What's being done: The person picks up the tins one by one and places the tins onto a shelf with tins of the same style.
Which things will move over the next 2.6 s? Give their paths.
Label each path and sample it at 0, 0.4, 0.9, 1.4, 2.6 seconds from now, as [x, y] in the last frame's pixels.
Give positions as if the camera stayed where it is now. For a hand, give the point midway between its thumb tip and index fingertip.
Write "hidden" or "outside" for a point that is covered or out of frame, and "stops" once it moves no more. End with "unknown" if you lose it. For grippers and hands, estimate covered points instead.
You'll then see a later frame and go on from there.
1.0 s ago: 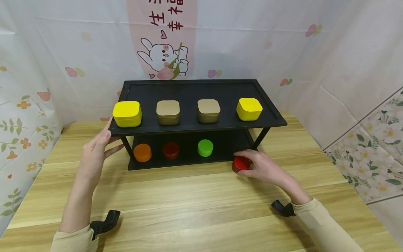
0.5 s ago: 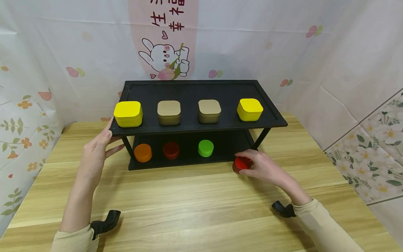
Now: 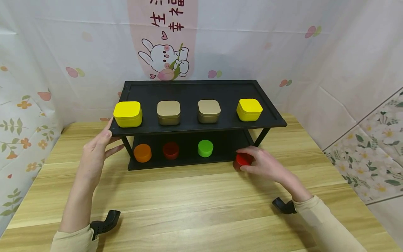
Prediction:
round red tin: [244, 160] [244, 156] [244, 152] [242, 148] [239, 145]
right hand: [242, 161] [243, 157] [242, 152] [239, 148] [237, 144]

